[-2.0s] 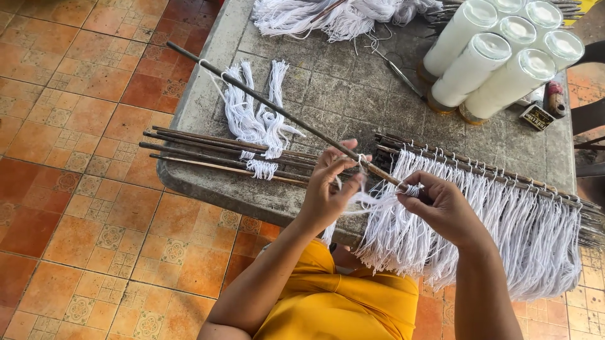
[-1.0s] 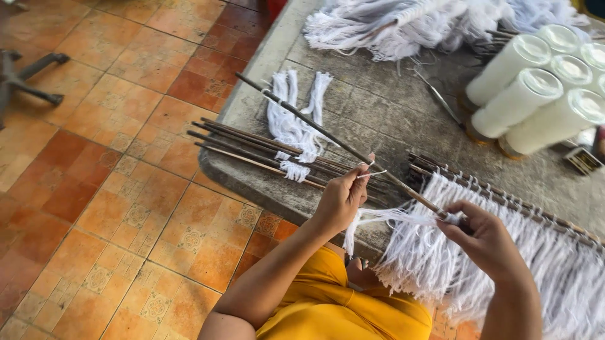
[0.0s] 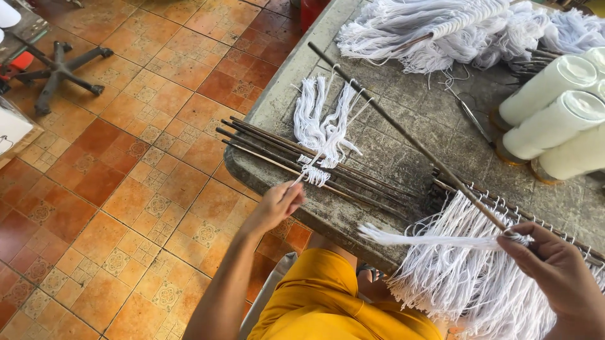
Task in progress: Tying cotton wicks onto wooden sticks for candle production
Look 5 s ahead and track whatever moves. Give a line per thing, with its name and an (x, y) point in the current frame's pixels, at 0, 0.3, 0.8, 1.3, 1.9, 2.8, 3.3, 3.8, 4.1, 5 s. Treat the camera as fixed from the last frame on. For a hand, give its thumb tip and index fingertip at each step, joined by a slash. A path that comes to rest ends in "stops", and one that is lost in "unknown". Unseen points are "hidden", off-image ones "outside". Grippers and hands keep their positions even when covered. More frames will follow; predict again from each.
long wooden stick: (418, 146) (406, 137) (382, 128) (369, 124) (387, 140) (378, 158) (396, 160) (393, 131) (359, 129) (366, 120)
small bunch of white cotton wicks: (435, 242) (440, 237) (454, 235) (463, 237) (446, 238) (414, 230) (422, 240) (455, 243) (465, 234) (440, 225)
left hand: (300, 189)/(303, 206) (358, 296)/(354, 287) (469, 274)/(465, 276) (460, 242)/(469, 233) (433, 217)/(434, 207) (376, 182)/(385, 168) (355, 168)/(370, 164) (387, 280)/(383, 283) (469, 248)/(480, 238) (429, 212)/(429, 213)
right hand: (504, 249)/(499, 239) (489, 237)/(490, 224) (478, 242)/(474, 236) (481, 247)/(476, 231) (476, 243)/(477, 241) (466, 249)/(463, 240) (481, 256)/(480, 241) (491, 240)/(485, 231) (482, 246)/(472, 227) (459, 234)/(459, 228)

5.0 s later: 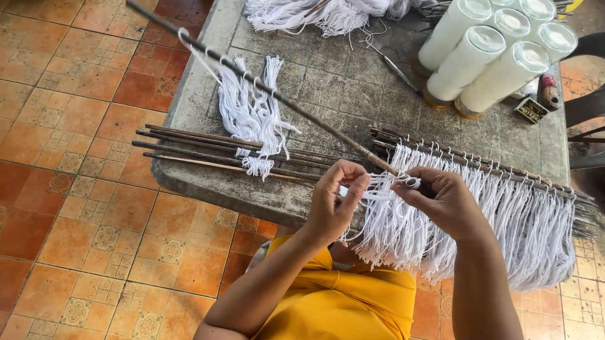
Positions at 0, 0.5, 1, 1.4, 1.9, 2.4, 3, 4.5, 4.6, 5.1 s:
long wooden stick: (282, 98) (287, 94) (284, 102) (279, 98) (287, 96) (302, 129) (316, 112) (274, 121) (271, 116) (280, 125)
small bunch of white cotton wicks: (378, 189) (376, 188) (371, 190) (372, 191) (373, 188) (360, 203) (368, 202) (366, 194) (368, 192) (361, 196)
left hand: (364, 180)/(365, 181) (359, 180)/(361, 181) (350, 182)/(351, 177) (385, 192)/(378, 190) (372, 181)/(376, 178) (284, 150)/(280, 131) (280, 232)/(278, 245) (372, 202)/(371, 191) (373, 205)/(375, 196) (356, 186)/(360, 181)
right hand: (396, 193)/(396, 186) (390, 191)/(390, 188) (391, 190)/(390, 190) (389, 193)/(389, 185) (390, 190)/(392, 188) (401, 202)/(397, 197) (416, 187)/(411, 177) (387, 196)/(381, 187) (385, 199)/(381, 181) (384, 201)/(383, 187)

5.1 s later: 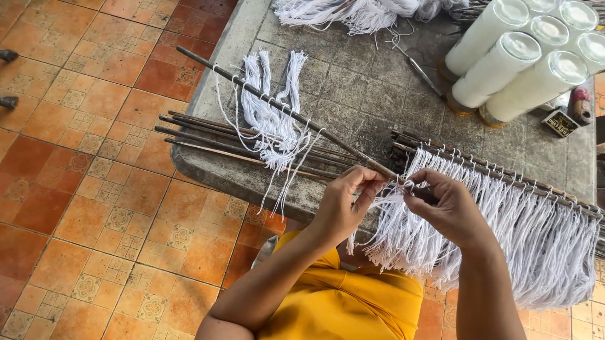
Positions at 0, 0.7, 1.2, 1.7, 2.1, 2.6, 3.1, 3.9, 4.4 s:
long wooden stick: (305, 121) (286, 122) (290, 124) (286, 116) (287, 120) (307, 115) (303, 110) (300, 114) (306, 124)
small bunch of white cotton wicks: (382, 198) (375, 203) (372, 204) (376, 192) (376, 198) (377, 203) (399, 195) (400, 193) (375, 211)
left hand: (378, 188)/(382, 183) (366, 184)/(366, 183) (357, 175)/(369, 181) (386, 196)/(385, 193) (366, 180)/(372, 189) (334, 164)/(337, 176) (401, 214)/(409, 218) (401, 203)/(396, 189) (337, 163)/(342, 161)
right hand: (405, 205)/(404, 190) (395, 207)/(394, 199) (395, 201)/(393, 203) (401, 196)/(394, 184) (398, 200)/(398, 195) (414, 201)/(415, 199) (397, 200)/(396, 190) (401, 199)/(401, 200) (406, 203)/(406, 205)

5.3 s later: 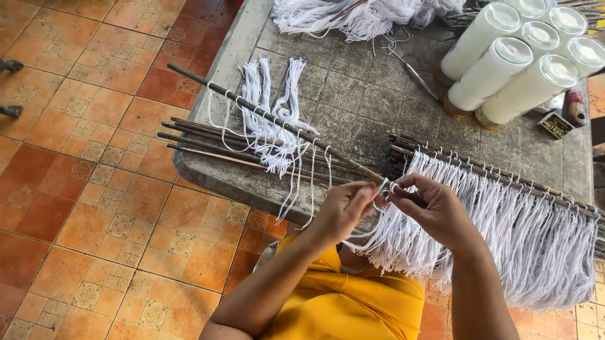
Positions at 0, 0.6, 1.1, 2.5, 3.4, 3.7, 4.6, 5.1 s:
long wooden stick: (296, 132) (298, 128) (314, 98) (303, 110) (272, 112) (278, 101) (298, 86) (318, 113)
small bunch of white cotton wicks: (378, 219) (369, 204) (369, 197) (395, 187) (378, 199) (381, 187) hidden hidden
left hand: (376, 193)/(381, 202) (342, 178)/(350, 164) (319, 204)/(328, 220) (394, 198)/(394, 192) (355, 183)/(359, 183) (357, 193)/(364, 187) (398, 210)/(384, 224) (369, 213)/(363, 170)
right hand: (393, 200)/(390, 192) (400, 201)/(401, 191) (412, 184)/(416, 183) (399, 197)/(402, 189) (387, 200)/(390, 196) (402, 186)/(399, 179) (502, 145)/(487, 160) (474, 146)/(459, 157)

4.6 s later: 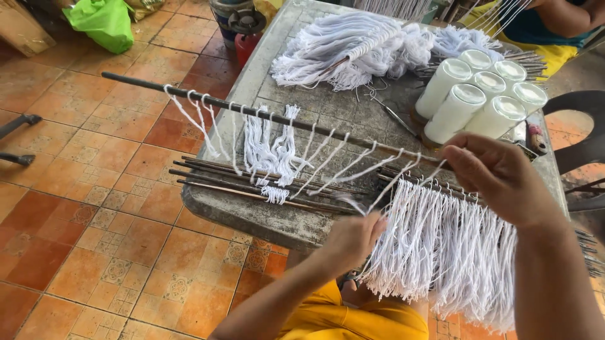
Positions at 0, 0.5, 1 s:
long wooden stick: (293, 123) (311, 145) (308, 154)
left hand: (384, 226)/(374, 240) (355, 222)/(347, 183) (342, 205)/(323, 163)
right hand: (450, 159)/(443, 172) (438, 165)/(428, 175) (434, 171)/(423, 181)

